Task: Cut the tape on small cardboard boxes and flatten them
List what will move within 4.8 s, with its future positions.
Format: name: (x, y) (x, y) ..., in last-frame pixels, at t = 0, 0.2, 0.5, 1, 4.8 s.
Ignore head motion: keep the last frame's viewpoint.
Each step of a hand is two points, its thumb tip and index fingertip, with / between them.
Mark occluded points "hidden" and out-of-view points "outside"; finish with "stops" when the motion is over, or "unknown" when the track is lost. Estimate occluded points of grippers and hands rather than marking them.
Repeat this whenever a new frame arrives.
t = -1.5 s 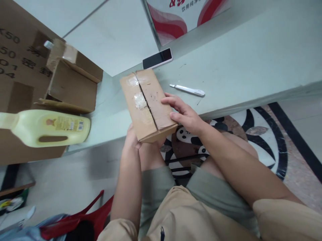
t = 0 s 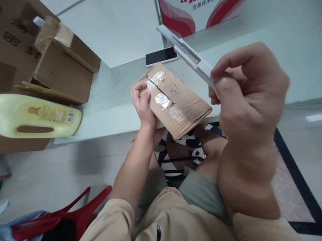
small taped cardboard box: hidden (170, 102) (171, 105) (169, 106) (148, 107)
white utility knife: (190, 58) (196, 93) (201, 95) (187, 97) hidden
right hand: (218, 81)/(207, 82) (187, 102)/(181, 92) (188, 90)/(180, 92) (177, 97)/(171, 93) (194, 81)/(191, 95)

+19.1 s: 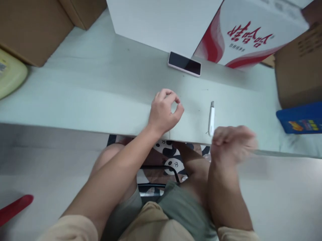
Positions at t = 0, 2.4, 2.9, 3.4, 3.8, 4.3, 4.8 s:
small cardboard box with tabbed flaps: (33, 27) (177, 114) (181, 119) (163, 126) (166, 119) (153, 111) (189, 90)
left hand: (178, 104)/(178, 105) (117, 69)/(127, 68) (161, 92)/(163, 77) (77, 56)/(111, 57) (113, 63)/(126, 60) (111, 70)/(125, 64) (154, 88)/(157, 107)
right hand: (244, 132)/(222, 143) (203, 131)/(226, 114) (223, 159)/(195, 127) (194, 181)/(193, 127) (180, 146)/(188, 129) (213, 122)/(197, 114) (210, 144)/(216, 104)

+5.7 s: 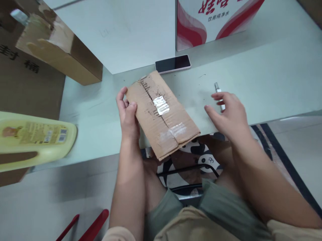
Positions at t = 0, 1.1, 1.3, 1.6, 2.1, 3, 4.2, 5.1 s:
small cardboard box with tabbed flaps: (161, 115) (161, 114) (163, 115) (164, 115) (163, 115) (163, 115) (164, 99) (168, 91)
white utility knife: (220, 97) (241, 167) (235, 164) (238, 166) (241, 154) hidden (208, 92) (208, 92)
right hand: (204, 107)/(207, 98) (207, 151)/(198, 159) (204, 146)/(197, 153) (204, 146)/(197, 155) (206, 139)/(199, 149) unknown

